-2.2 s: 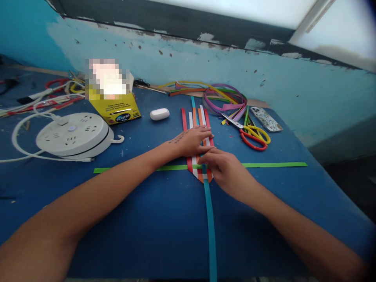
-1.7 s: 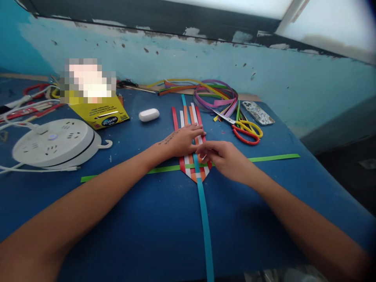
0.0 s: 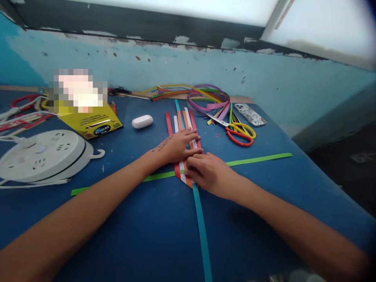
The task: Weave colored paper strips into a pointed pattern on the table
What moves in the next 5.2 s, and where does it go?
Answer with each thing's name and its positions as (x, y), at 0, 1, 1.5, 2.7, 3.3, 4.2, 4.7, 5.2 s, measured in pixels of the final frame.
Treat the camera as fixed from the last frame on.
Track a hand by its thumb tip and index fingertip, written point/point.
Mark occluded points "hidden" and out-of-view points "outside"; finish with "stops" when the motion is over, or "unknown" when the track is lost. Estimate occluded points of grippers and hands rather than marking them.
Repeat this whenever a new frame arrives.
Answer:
red and yellow scissors: (234, 130) (234, 128) (240, 110) (218, 146) (217, 152) (222, 142) (219, 141) (190, 147)
pointed weave of red, white, orange and blue strips: (186, 155) (188, 155) (188, 155) (189, 156) (190, 156) (189, 155) (190, 155) (186, 144)
left hand: (201, 151)/(200, 139) (202, 152)/(200, 139) (202, 153)/(201, 139) (202, 152)/(200, 141) (203, 152)/(200, 141) (203, 152)/(200, 140) (202, 152)/(200, 141) (197, 153)/(201, 148)
right hand: (186, 171)/(193, 176) (243, 137)/(241, 137) (240, 119)/(236, 124) (201, 153)/(215, 170) (198, 160)/(213, 174) (202, 154)/(218, 169) (198, 156)/(215, 172) (169, 166)/(190, 178)

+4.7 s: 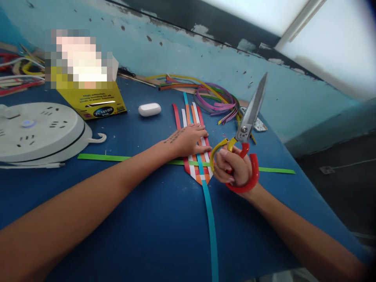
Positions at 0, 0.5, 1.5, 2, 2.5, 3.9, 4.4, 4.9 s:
red and yellow scissors: (241, 139) (208, 142) (205, 146) (249, 122) (234, 120) stops
pointed weave of red, white, orange and blue strips: (196, 151) (193, 139) (194, 141) (197, 150) (195, 149) (198, 150) stops
left hand: (209, 149)/(207, 138) (204, 150)/(209, 145) (204, 147)/(205, 142) (211, 149)/(209, 135) (210, 136)/(205, 140) (190, 168)/(189, 152) (187, 167)/(192, 157) (186, 165)/(195, 159)
right hand: (218, 151)/(232, 169) (190, 158)/(207, 173) (185, 164)/(200, 174) (230, 127)/(238, 133) (231, 126)/(233, 128) (215, 165)/(208, 164) (215, 166)/(210, 159) (215, 167)/(211, 160)

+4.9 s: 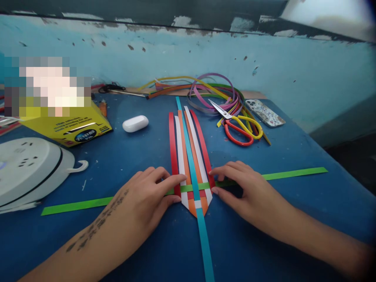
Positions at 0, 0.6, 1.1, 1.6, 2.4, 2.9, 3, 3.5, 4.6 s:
long green paper strip: (193, 187) (192, 185) (198, 181) (211, 182) (211, 181) (213, 181) stops
pointed weave of red, white, orange and blue strips: (192, 169) (191, 166) (190, 158) (191, 159) (193, 159) (192, 159) (191, 158) (191, 159) (191, 163)
left hand: (176, 191)/(188, 179) (176, 183)/(194, 172) (195, 189)/(211, 166) (208, 199)/(217, 175) (205, 199)/(215, 178) (207, 199)/(215, 178) (207, 199)/(216, 177) (208, 199)/(216, 178) (210, 201)/(215, 178)
right hand: (216, 187)/(209, 179) (215, 188)/(213, 186) (213, 188)/(207, 183) (215, 187)/(216, 184) (259, 192)/(239, 184) (319, 108)/(263, 121) (279, 113)/(240, 115) (237, 152)/(248, 132) (265, 200)/(252, 195)

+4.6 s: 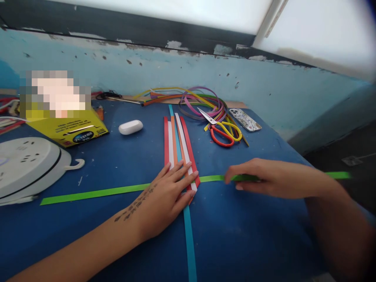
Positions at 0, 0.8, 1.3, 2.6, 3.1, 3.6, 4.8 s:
long green paper strip: (203, 179) (203, 178) (200, 177) (191, 181) stops
left hand: (195, 192)/(201, 173) (195, 193)/(200, 174) (194, 192)/(201, 173) (169, 190)/(176, 173) (169, 187)/(174, 177) (176, 204)/(174, 181) (178, 207)/(175, 180)
right hand: (238, 187)/(230, 185) (206, 160)/(196, 155) (203, 179)/(202, 179) (201, 178)/(201, 178) (201, 180)/(202, 180) (202, 183)/(201, 182) (204, 185)/(201, 184)

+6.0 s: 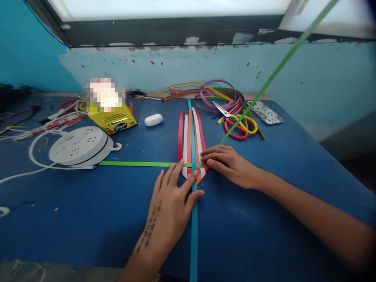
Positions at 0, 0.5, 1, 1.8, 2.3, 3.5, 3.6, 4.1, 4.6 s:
left hand: (198, 189)/(198, 171) (191, 185)/(192, 169) (191, 184)/(193, 170) (191, 185)/(194, 172) (187, 187)/(199, 171) (188, 185)/(199, 172) stops
right hand: (208, 163)/(200, 163) (206, 165)/(199, 167) (211, 155)/(212, 135) (215, 152)/(209, 149) (213, 152)/(208, 153) unknown

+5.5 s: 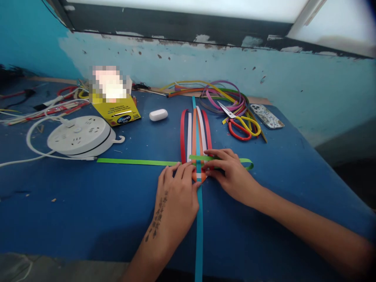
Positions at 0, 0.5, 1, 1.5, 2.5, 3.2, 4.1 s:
right hand: (208, 169)/(201, 169) (204, 176)/(203, 173) (204, 175)/(204, 174) (204, 175)/(204, 173) (202, 175)/(204, 173) (203, 174)/(204, 174) (203, 173)/(205, 176)

